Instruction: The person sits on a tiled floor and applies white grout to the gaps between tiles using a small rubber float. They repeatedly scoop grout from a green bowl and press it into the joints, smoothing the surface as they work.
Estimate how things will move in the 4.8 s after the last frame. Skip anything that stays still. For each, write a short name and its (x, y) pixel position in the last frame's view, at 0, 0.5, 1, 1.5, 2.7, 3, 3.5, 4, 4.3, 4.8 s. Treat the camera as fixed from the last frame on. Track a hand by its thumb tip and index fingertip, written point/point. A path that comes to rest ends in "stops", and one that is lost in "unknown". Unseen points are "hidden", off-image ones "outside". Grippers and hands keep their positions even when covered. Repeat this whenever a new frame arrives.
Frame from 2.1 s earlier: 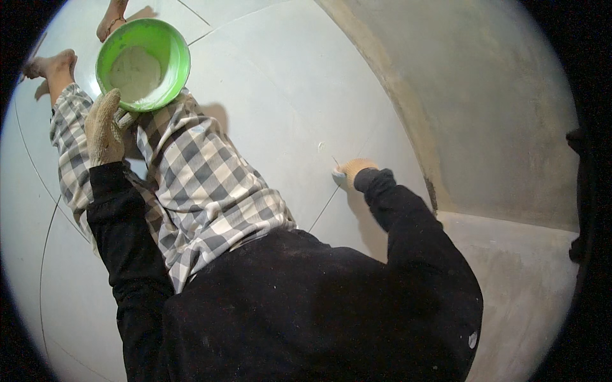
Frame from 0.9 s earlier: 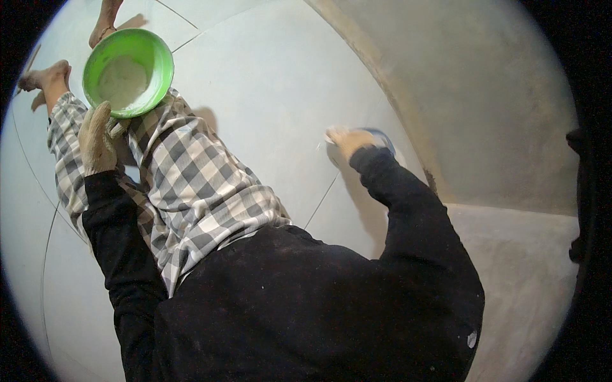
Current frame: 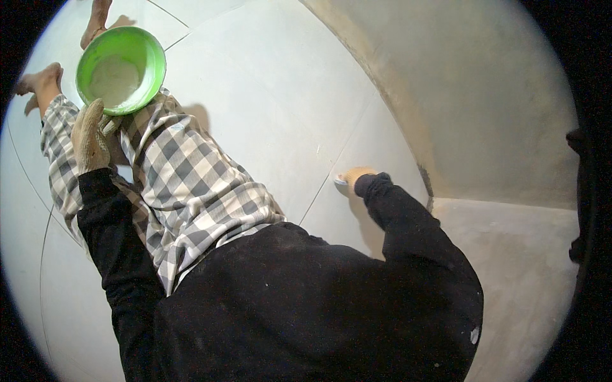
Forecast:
blue and white flip-flop: (343, 182) (350, 162) (333, 182) (331, 126) (283, 133) (285, 167) (269, 122) (342, 164) (350, 137) (353, 173)
right hand: (341, 175)/(343, 173) (330, 161)/(322, 150) (335, 178)/(338, 176) (312, 136)/(292, 123) (296, 133)/(273, 130) (299, 167)/(283, 166) (283, 127)/(266, 120) (356, 172)/(339, 165) (334, 147)/(320, 142) (353, 178)/(348, 170)

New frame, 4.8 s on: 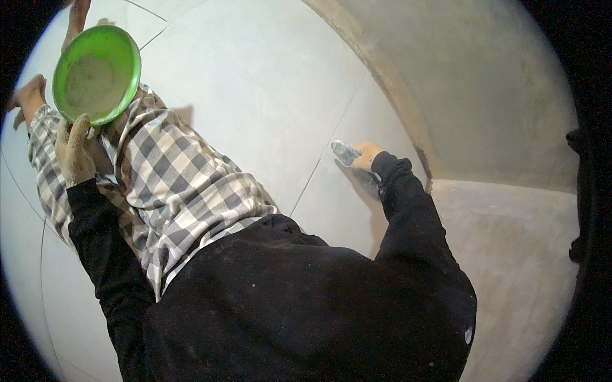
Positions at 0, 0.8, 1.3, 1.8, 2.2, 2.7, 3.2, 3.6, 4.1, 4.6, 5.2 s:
green plastic bowl: (97, 76) (97, 67) (101, 68) hidden hidden hidden hidden hidden (163, 79) (136, 79) (131, 107)
blue and white flip-flop: (352, 160) (150, 43) (303, 117) (301, 188) (283, 178) (268, 184) (289, 155) (288, 246) (281, 252) (318, 190) (288, 225)
left hand: (79, 116)/(80, 109) (94, 108)/(83, 91) (69, 121)/(67, 109) unknown
right hand: (352, 166)/(347, 158) (154, 64)/(118, 66) (318, 126)/(298, 108) (279, 211)/(290, 193) (257, 196)/(276, 180) (243, 204)/(265, 184) (276, 169)/(290, 163) (313, 239)/(308, 235) (287, 240)/(298, 240) (320, 203)/(322, 189) (285, 231)/(291, 221)

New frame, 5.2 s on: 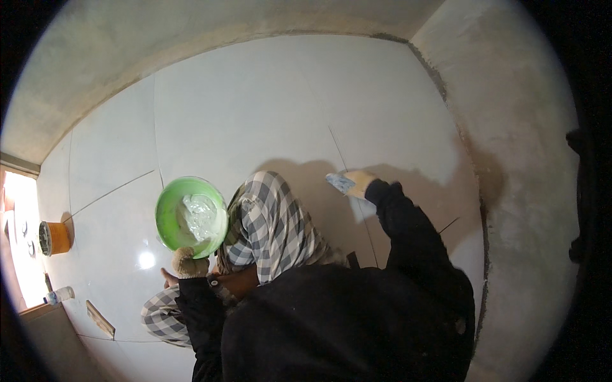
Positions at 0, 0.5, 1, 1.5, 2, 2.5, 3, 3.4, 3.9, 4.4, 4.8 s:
green plastic bowl: (191, 218) (208, 226) (204, 220) (207, 222) (205, 235) (203, 231) (206, 236) (207, 227) (200, 237) (204, 236) (203, 241)
blue and white flip-flop: (344, 184) (344, 219) (319, 224) (302, 237) (290, 237) (291, 240) (286, 241) (220, 200) (224, 216) (213, 221) (200, 209)
left hand: (192, 249)/(186, 229) (156, 235)/(181, 213) (189, 232)/(191, 216) (180, 234)/(193, 221) (165, 237)/(184, 224) (163, 231)/(184, 222) (174, 249)/(184, 230) (195, 232)/(195, 222) (168, 238)/(188, 223) (174, 237)/(190, 223) (174, 241)/(185, 221)
right hand: (345, 190)/(345, 180) (351, 207)/(338, 199) (317, 214)/(312, 203) (295, 230)/(291, 205) (278, 233)/(279, 206) (286, 235)/(282, 210) (275, 232)/(273, 203) (217, 211)/(199, 199) (230, 216)/(220, 216) (218, 220)/(211, 216) (211, 219)/(206, 220)

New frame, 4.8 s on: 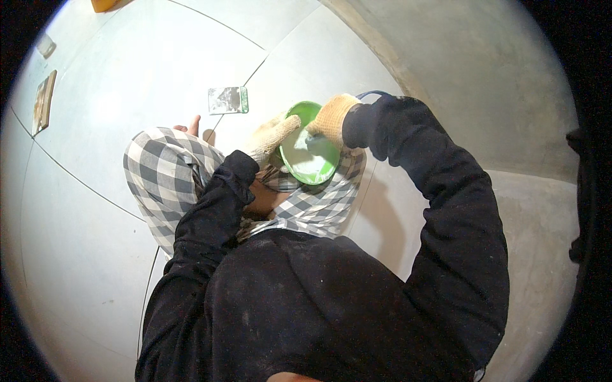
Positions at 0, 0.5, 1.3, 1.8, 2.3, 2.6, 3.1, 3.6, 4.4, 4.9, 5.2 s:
green plastic bowl: (309, 144) (305, 143) (306, 146) (300, 145) (272, 144) (240, 145) (230, 146) (224, 146) (217, 144) hidden hidden
blue and white flip-flop: (330, 124) (361, 158) (315, 164) (361, 175) (390, 212) (373, 190) (374, 163) (359, 170) (381, 161) (369, 173) (378, 189)
left hand: (295, 118)/(300, 115) (293, 120)/(297, 120) (289, 124)/(295, 121) (285, 118)/(290, 119) (236, 116)/(252, 122) (200, 117)/(213, 120) (189, 116)/(203, 120) (183, 114)/(195, 122) (174, 115)/(191, 118) unknown
right hand: (336, 140)/(317, 134) (343, 154)/(326, 146) (331, 167)/(312, 161) (349, 165)/(331, 150) (399, 192)/(399, 190) (380, 174)/(383, 173) (373, 166)/(378, 161) (356, 182)/(363, 171) (382, 169)/(383, 155) (374, 179)/(365, 170) (375, 188)/(375, 173)

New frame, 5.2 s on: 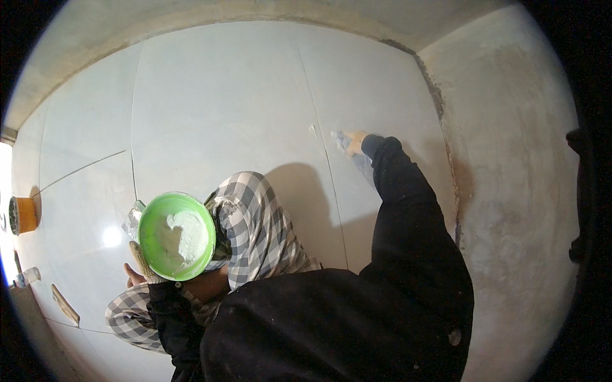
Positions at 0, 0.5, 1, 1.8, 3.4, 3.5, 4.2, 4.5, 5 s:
blue and white flip-flop: (354, 153) (328, 163) (315, 122) (323, 113) (328, 124) (328, 116) (343, 189) (338, 145) (323, 148)
right hand: (348, 156)/(340, 136) (328, 166)/(327, 159) (321, 126)/(314, 120) (335, 118)/(318, 112) (341, 134)/(327, 123) (341, 124)/(327, 112) (342, 186)/(339, 179) (345, 152)/(326, 140) (321, 151)/(324, 148)

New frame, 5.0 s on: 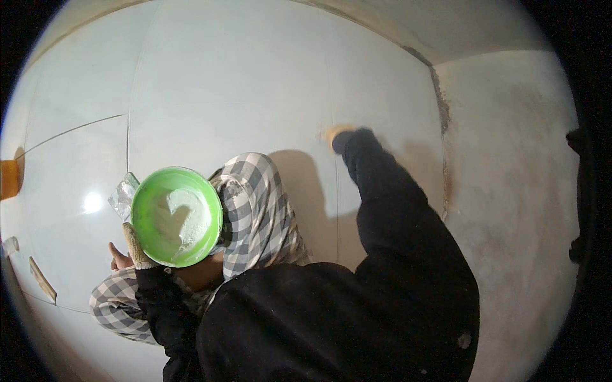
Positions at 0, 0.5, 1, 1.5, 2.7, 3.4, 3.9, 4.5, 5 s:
green plastic bowl: (176, 217) (183, 219) (195, 205) (189, 210) (182, 220) (183, 209) (189, 204) (187, 201) (182, 209)
blue and white flip-flop: (325, 137) (358, 207) (242, 210) (300, 215) (342, 186) (233, 192) (213, 198) (251, 240) (371, 191)
left hand: (115, 235)/(128, 220) (123, 220)/(144, 203) (157, 212)/(162, 196) (141, 204)/(162, 193) (121, 215)/(153, 200) (157, 220)/(157, 198) (155, 203)/(170, 189) (165, 206)/(172, 191) (140, 214)/(151, 199)
right hand: (323, 139)/(325, 137) (351, 197)/(342, 180) (249, 222)/(213, 220) (289, 238)/(257, 249) (348, 194)/(340, 186) (247, 203)/(211, 180) (209, 217)/(209, 202) (230, 239)/(221, 230) (363, 172)/(360, 163)

